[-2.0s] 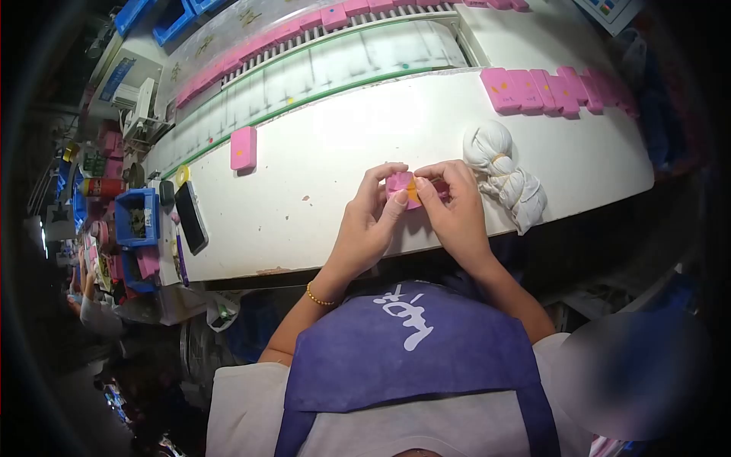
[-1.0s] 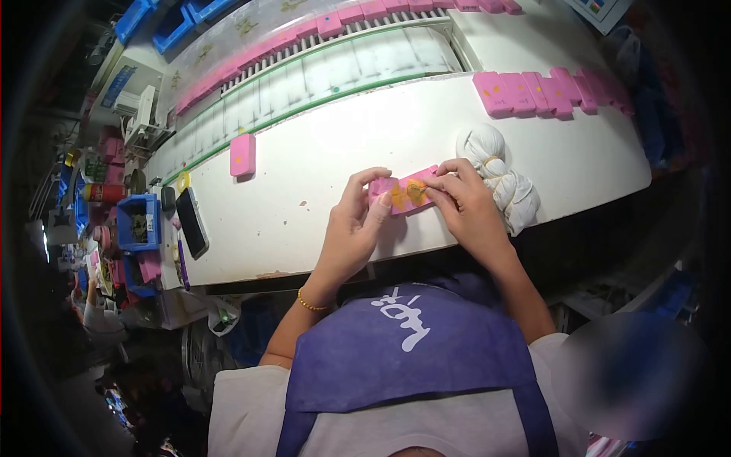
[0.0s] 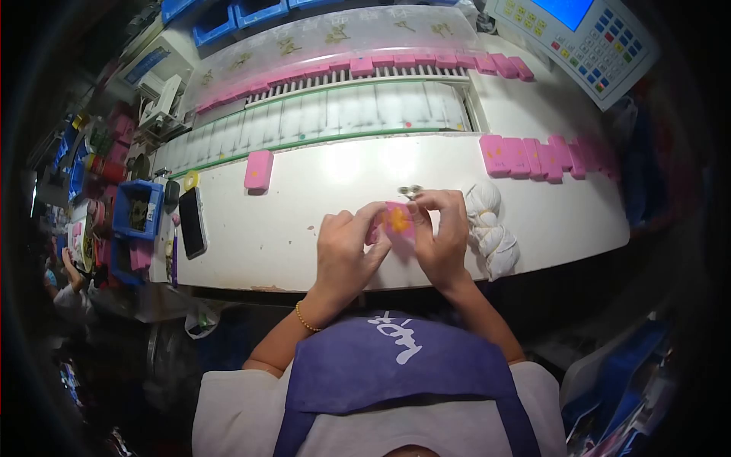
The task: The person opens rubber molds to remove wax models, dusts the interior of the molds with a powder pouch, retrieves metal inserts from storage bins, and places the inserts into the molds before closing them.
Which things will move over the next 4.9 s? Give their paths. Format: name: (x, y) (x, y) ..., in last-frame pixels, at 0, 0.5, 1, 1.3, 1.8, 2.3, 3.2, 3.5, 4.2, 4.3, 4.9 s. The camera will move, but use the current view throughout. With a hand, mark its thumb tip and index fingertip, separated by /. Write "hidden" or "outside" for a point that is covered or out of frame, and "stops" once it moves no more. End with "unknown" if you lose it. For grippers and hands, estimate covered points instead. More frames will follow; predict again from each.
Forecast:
pink rubber mold with orange cavity: (394, 222) (361, 214) (382, 220) (382, 214) (322, 175) (282, 145) (341, 234) (325, 254) (322, 250) (319, 245) (360, 264)
green wax model with two round heads: (411, 192) (413, 191) (408, 194) (410, 191) (433, 69) hidden hidden hidden hidden hidden hidden
white cloth powder pouch: (489, 227) (489, 227) (489, 227) (489, 227) (489, 227) (489, 227) (476, 216) (418, 208) (386, 265) (423, 244) (476, 274)
left hand: (381, 233)/(383, 209) (406, 228)/(407, 204) (420, 249)/(415, 214) (417, 247)/(412, 211) (385, 222)/(369, 189) (381, 221)/(369, 188) (336, 178)/(373, 185) (348, 180)/(385, 194) (347, 182)/(382, 192) (340, 179)/(381, 187) (398, 222)/(402, 208)
right hand: (413, 210)/(420, 201) (419, 209)/(439, 194) (424, 215)/(445, 195) (428, 212)/(449, 190) (454, 81)/(461, 61) (407, 42)/(410, 23) (476, 243)/(481, 200) (446, 243)/(432, 202) (450, 278)/(418, 239) (464, 266)/(440, 220) (406, 229)/(406, 204)

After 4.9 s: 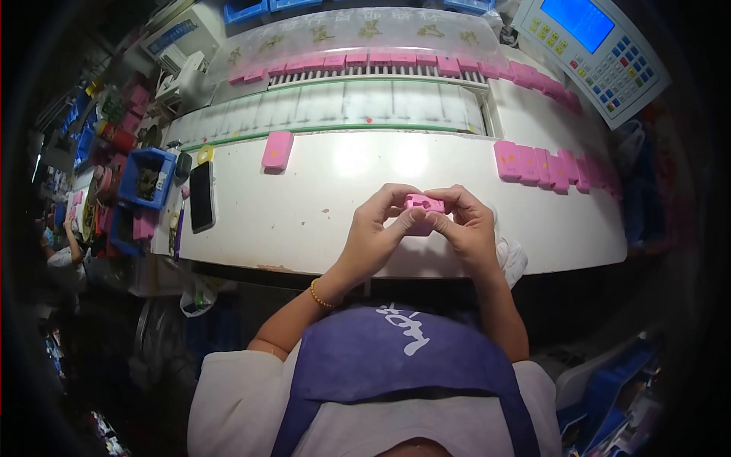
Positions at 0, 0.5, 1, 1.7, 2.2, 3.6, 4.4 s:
pink rubber mold with orange cavity: (423, 214) (343, 177) (264, 103) (346, 52) stops
white cloth powder pouch: (509, 258) (509, 258) (509, 258) (508, 218) (611, 176) (476, 160) (528, 167)
pink rubber mold with core hole: (276, 151) (276, 151) (307, 166) (358, 193) (423, 230) stops
row of pink rubber molds: (557, 169) (557, 169) (557, 169) (557, 169) (557, 169) (355, 153) (347, 149)
left hand: (418, 208)/(421, 197) (377, 192)/(367, 180) (286, 111)/(267, 101) (378, 201)/(357, 173) (492, 190)/(494, 147) (308, 183)/(298, 132) (356, 184)/(339, 124)
right hand: (423, 218)/(425, 195) (419, 220)/(422, 193) (409, 234)/(406, 225) (487, 255)/(509, 213) (601, 191)/(609, 183) (467, 168)/(464, 162) (439, 174)/(455, 127)

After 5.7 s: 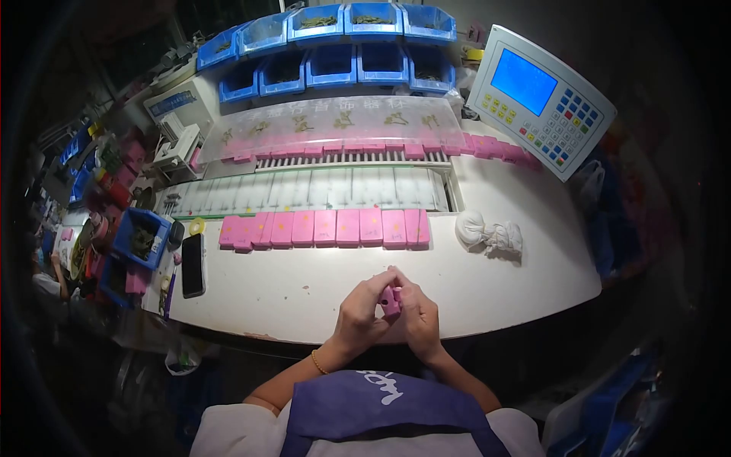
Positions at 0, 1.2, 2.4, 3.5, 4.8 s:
pink rubber mold with core hole: (391, 300) (398, 292) (398, 285) (394, 294) (344, 299)
left hand: (397, 305)/(393, 273) (406, 296)/(394, 279) (405, 309)/(393, 277) (393, 295)/(387, 300) (309, 263)/(363, 269)
right hand: (403, 288)/(393, 274) (410, 273)/(398, 287) (427, 258)/(403, 265) (397, 303)/(404, 300) (361, 338)/(358, 336)

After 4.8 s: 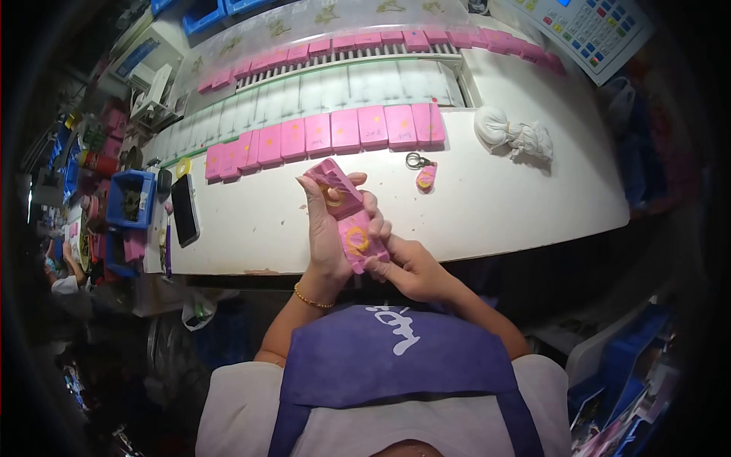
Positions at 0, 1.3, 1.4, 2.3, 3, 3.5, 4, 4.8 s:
white cloth powder pouch: (512, 135) (393, 220) (401, 226) (479, 206) stops
pink rubber mold with core hole: (348, 217) (383, 168) (388, 174) (371, 217) (378, 219) (394, 220) (403, 218) (408, 232)
small pink and orange mold core: (426, 177) (426, 177) (426, 177) (466, 171) (467, 170) (399, 218) hidden hidden
left hand: (295, 179)/(364, 178) (358, 161)/(387, 179) (368, 166)/(390, 168) (376, 238)/(364, 200) (389, 240)/(368, 206) (393, 237)/(377, 214) (395, 232)/(380, 213) (397, 249)/(382, 230)
right hand: (369, 266)/(366, 263) (426, 271)/(386, 237) (432, 273)/(395, 237) (460, 180)/(469, 177) (474, 179)/(471, 164) (399, 230)/(402, 220) (398, 221)/(403, 202) (400, 241)/(403, 221)

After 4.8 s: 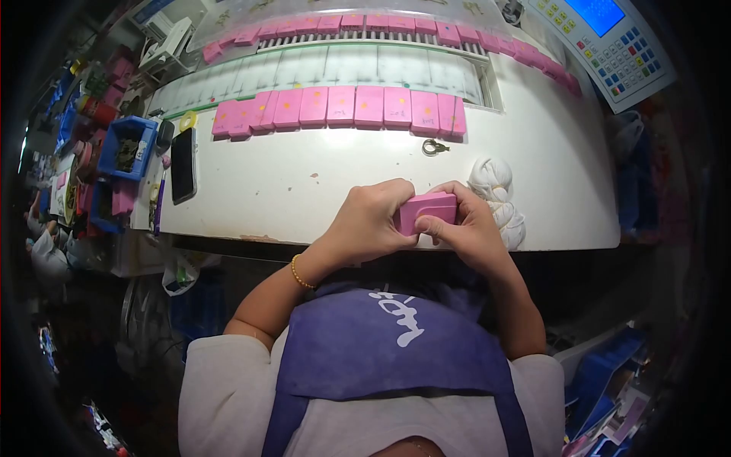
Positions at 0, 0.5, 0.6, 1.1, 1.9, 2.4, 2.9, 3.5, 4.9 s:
pink rubber mold with core hole: (426, 214) (427, 215) (427, 215) (435, 204) (441, 193) (436, 192) (433, 187) (453, 209) (284, 111)
left hand: (412, 230)/(401, 208) (425, 245)/(419, 216) (426, 245)/(423, 215) (432, 226)/(416, 215) (414, 187)/(415, 208) (419, 206)/(415, 207) (404, 175)/(416, 177) (426, 212)/(429, 191) (304, 125)/(279, 106)
right hand: (419, 221)/(422, 202) (450, 202)/(426, 205) (451, 203)/(428, 204) (430, 199)/(426, 187) (441, 184)/(429, 179) (433, 191)/(431, 167) (433, 220)/(434, 209) (440, 221)/(446, 216) (442, 205)/(445, 200)

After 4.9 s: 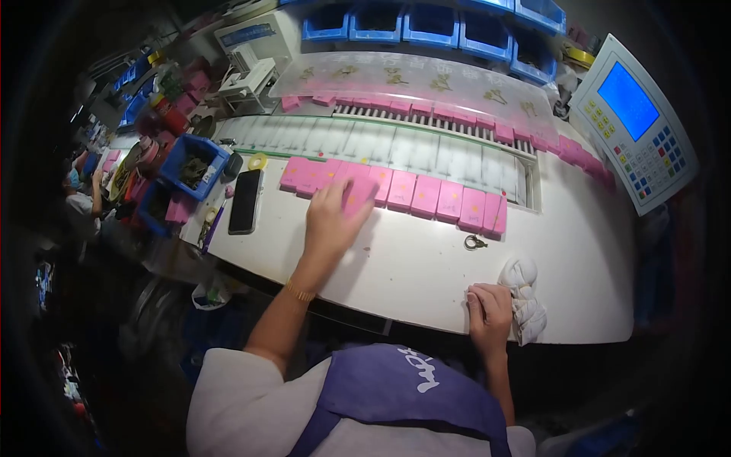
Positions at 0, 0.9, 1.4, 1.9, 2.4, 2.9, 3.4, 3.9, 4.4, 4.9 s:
pink rubber mold with core hole: (360, 197) (332, 121) (332, 121) (332, 121) (332, 121) (332, 121) (332, 121) (235, 116) (242, 124) hidden
green wax ring model: (474, 242) (474, 242) (474, 242) (474, 243) (479, 245) (459, 245) (466, 264) (471, 266) (466, 229) (470, 246)
left hand: (369, 205)/(350, 181) (322, 174)/(313, 163) (293, 110)/(278, 110) (299, 92)/(297, 85) (336, 150)/(341, 133) (455, 261)/(462, 265) (287, 128)/(280, 125) (238, 115)/(233, 116) (433, 237)/(445, 234) (453, 260)/(462, 256)
right hand: (472, 295)/(474, 291) (652, 159)/(671, 176) (581, 230)/(601, 202) (486, 261)/(492, 240) (490, 255)/(494, 251) (471, 269)/(472, 266) (466, 263)/(459, 266) (473, 262)/(467, 265) (471, 231)/(458, 225) (478, 253)/(466, 242)

